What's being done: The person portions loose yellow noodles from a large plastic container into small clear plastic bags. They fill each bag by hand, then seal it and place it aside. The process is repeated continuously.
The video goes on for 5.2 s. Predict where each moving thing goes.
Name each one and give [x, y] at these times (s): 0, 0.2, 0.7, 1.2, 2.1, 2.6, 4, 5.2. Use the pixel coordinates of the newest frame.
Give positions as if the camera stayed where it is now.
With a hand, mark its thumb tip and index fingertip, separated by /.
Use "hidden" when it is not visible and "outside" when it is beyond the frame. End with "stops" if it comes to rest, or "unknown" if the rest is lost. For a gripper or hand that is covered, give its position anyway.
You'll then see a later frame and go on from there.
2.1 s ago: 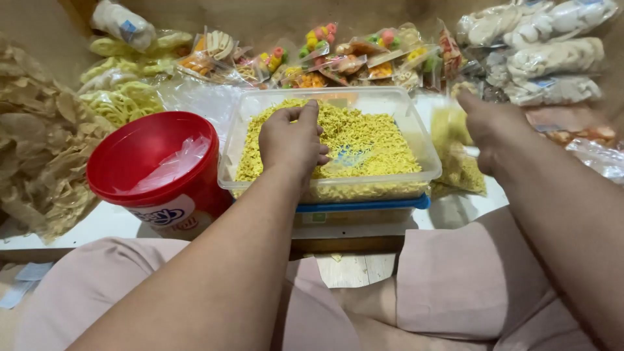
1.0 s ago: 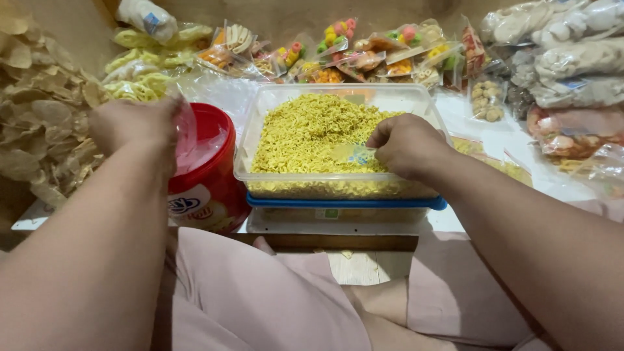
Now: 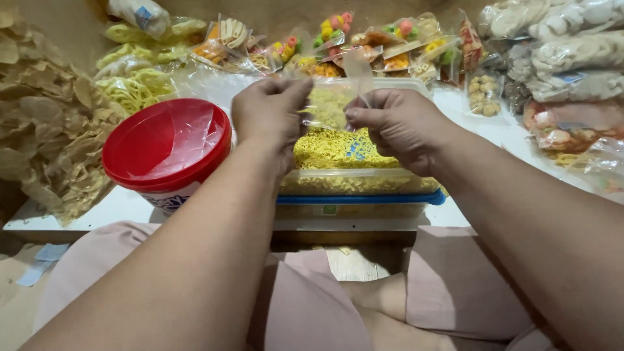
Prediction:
small clear zip bag: [329, 103] [323, 107] [348, 110] [348, 129] [355, 129] [348, 122] [301, 112] [301, 112]
clear plastic spoon: [360, 80] [374, 77] [384, 77] [363, 81] [364, 88] [355, 90] [358, 131] [302, 100]
left hand: [308, 77]/[294, 85] [284, 96]/[285, 95] [349, 116]/[332, 91] [347, 124]/[344, 123] [371, 143]/[352, 123] [363, 144]/[346, 111] [310, 118]/[290, 106] [330, 127]/[296, 102]
right hand: [343, 113]/[348, 115] [352, 107]/[357, 107] [359, 102]/[362, 103] [357, 103]/[361, 104] [360, 131]/[363, 118] [343, 122]/[342, 124] [378, 125]/[369, 123] [336, 90]/[310, 91]

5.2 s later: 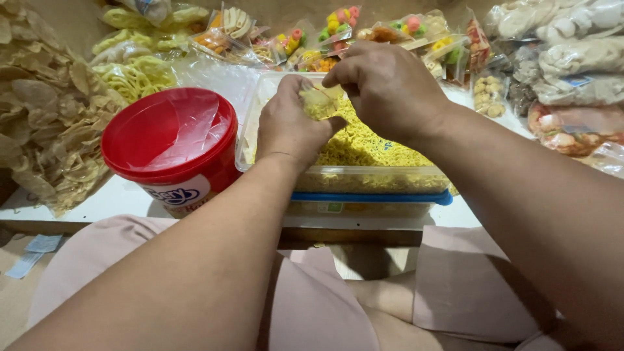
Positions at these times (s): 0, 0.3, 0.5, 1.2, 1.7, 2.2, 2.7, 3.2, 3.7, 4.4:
small clear zip bag: [316, 103] [307, 100] [290, 103] [301, 100] [321, 110] [321, 110] [308, 101] [286, 80] [311, 100] [325, 112]
clear plastic spoon: [322, 90] [340, 62] [372, 93] [369, 142] [375, 101] [332, 100] [324, 83] [386, 137] [377, 142] [351, 100]
left hand: [345, 119]/[311, 92] [328, 97]/[307, 95] [297, 63]/[294, 71] [315, 105]/[297, 89] [330, 117]/[319, 100] [343, 119]/[310, 91] [336, 108]/[310, 105] [309, 68]/[288, 69] [330, 110]/[314, 99] [348, 127]/[329, 118]
right hand: [354, 81]/[326, 81] [377, 66]/[356, 56] [401, 101]/[381, 99] [381, 137]/[370, 134] [395, 101]/[384, 99] [358, 101]/[338, 103] [351, 77]/[333, 75] [430, 129]/[391, 128] [395, 139]/[382, 137] [371, 105]/[363, 103]

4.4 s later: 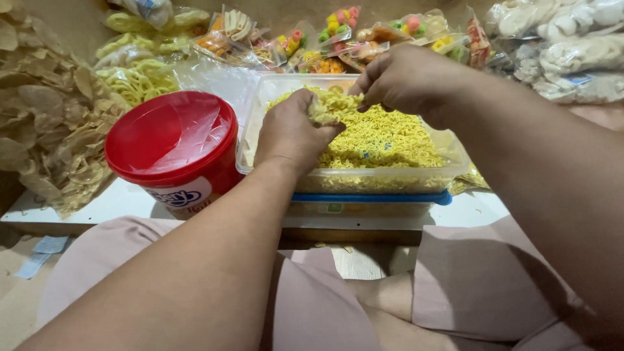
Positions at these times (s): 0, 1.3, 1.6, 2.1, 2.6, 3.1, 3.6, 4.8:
small clear zip bag: [320, 112] [292, 102] [280, 92] [327, 114] [355, 118] [353, 119] [358, 123] [359, 132]
clear plastic spoon: [343, 101] [349, 56] [376, 109] [389, 147] stops
left hand: [343, 127]/[325, 118] [311, 83]/[283, 85] [286, 66]/[266, 66] [307, 76]/[331, 76] [353, 88]/[342, 88] [343, 84]/[341, 82] [353, 95]/[349, 93] [361, 106]/[357, 106]
right hand: [365, 105]/[357, 104] [383, 63]/[368, 62] [398, 111]/[387, 105] [366, 97]/[360, 101] [376, 89]/[371, 86] [376, 88]/[370, 89] [372, 94]/[368, 93] [364, 101]/[361, 100]

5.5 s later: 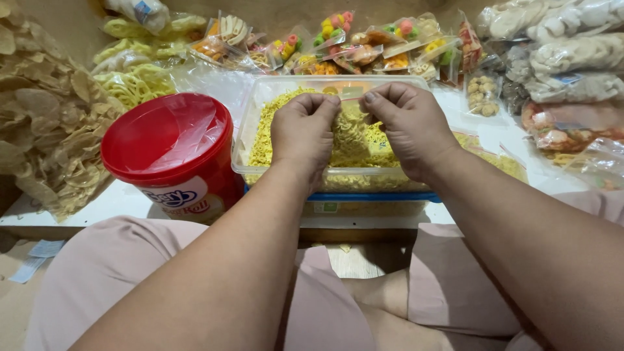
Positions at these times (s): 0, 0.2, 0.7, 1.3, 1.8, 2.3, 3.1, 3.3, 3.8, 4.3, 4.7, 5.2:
small clear zip bag: [351, 129] [368, 127] [358, 120] [354, 110] [414, 121] [474, 131] stops
small clear zip bag: [194, 126] [194, 126] [194, 126] [194, 126] [194, 126] [244, 113] [330, 92] [336, 109] [346, 107] [349, 121] [350, 119] [340, 118]
clear plastic spoon: [378, 149] [378, 149] [378, 149] [378, 149] [378, 149] [369, 157] [375, 92] [375, 106] [398, 89] [396, 93] [400, 89] [405, 81]
left hand: [337, 101]/[341, 105] [372, 101]/[345, 102] [346, 81]/[323, 97] [336, 93]/[298, 86] [332, 90]/[314, 86] [201, 133]/[183, 119] [321, 100]/[302, 80] [335, 105]/[290, 94] [327, 132]/[322, 88] [358, 141]/[339, 104] [351, 144]/[349, 123] [355, 134]/[332, 108]
right hand: [366, 95]/[361, 101] [380, 82]/[375, 88] [351, 93]/[359, 113] [360, 102]/[366, 91] [460, 87]/[487, 67] [377, 147]/[377, 151] [358, 104]/[367, 97] [339, 134]/[348, 115] [372, 121]/[373, 115] [357, 122]/[365, 108] [358, 116]/[354, 120] [368, 103]/[353, 90]

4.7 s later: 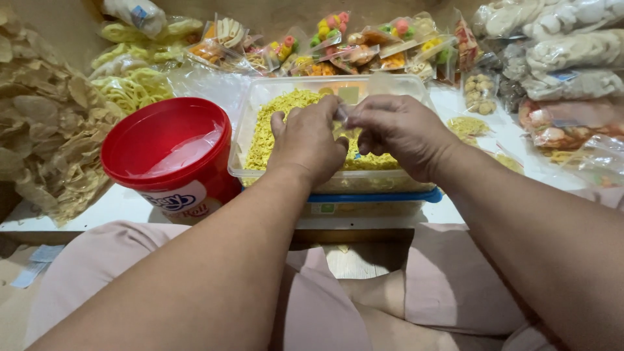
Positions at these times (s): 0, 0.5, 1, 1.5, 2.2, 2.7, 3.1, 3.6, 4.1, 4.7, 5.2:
small clear zip bag: [341, 119] [332, 118] [310, 110] [309, 108] [323, 120] [324, 121] [310, 109] [313, 108] [315, 110] [325, 120] [323, 114]
clear plastic spoon: [378, 90] [385, 81] [373, 117] [364, 117] [344, 116] [321, 113] [361, 138] [362, 149] [362, 120] [326, 112] [320, 96]
left hand: [345, 143]/[343, 122] [348, 133]/[326, 108] [326, 126]/[292, 90] [328, 116]/[292, 83] [345, 135]/[323, 105] [343, 129]/[320, 102] [330, 115]/[295, 90] [334, 120]/[299, 91] [334, 123]/[299, 93] [342, 131]/[316, 100] [336, 142]/[307, 92]
right hand: [350, 116]/[347, 120] [359, 103]/[345, 90] [394, 124]/[385, 118] [366, 156]/[366, 149] [365, 129]/[380, 113] [350, 114]/[323, 111] [384, 130]/[373, 130] [373, 146]/[364, 141] [382, 122]/[375, 118] [347, 119]/[339, 118] [341, 116]/[332, 110]

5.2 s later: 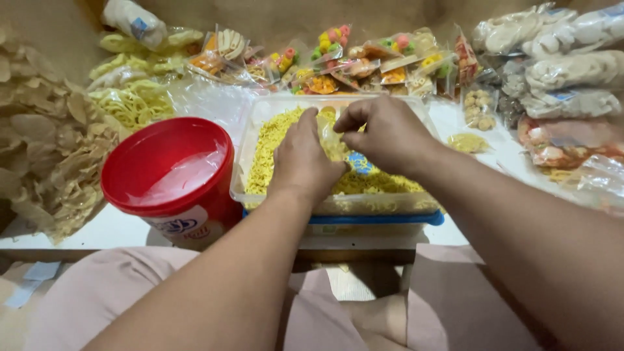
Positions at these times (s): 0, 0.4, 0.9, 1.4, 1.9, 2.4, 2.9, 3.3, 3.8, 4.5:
small clear zip bag: [331, 139] [305, 125] [313, 120] [301, 123] [308, 125] [325, 135] [315, 132] [281, 119] [294, 136] [295, 138]
clear plastic spoon: [332, 129] [374, 125] [357, 155] [345, 161] [358, 139] [344, 116] [329, 108] [369, 133] [358, 167] [353, 165]
left hand: [343, 165]/[314, 114] [323, 132]/[297, 112] [321, 119]/[312, 97] [328, 126]/[299, 109] [327, 129]/[303, 109] [341, 147]/[318, 115] [332, 140]/[312, 117] [300, 112]/[286, 98] [305, 143]/[285, 117] [306, 149]/[287, 119]
right hand: [348, 139]/[339, 132] [398, 134]/[388, 123] [369, 156]/[360, 142] [347, 137]/[344, 142] [381, 110]/[378, 113] [370, 87]/[367, 89] [349, 105]/[339, 97] [394, 118]/[387, 111] [361, 160]/[360, 152] [375, 145]/[374, 138]

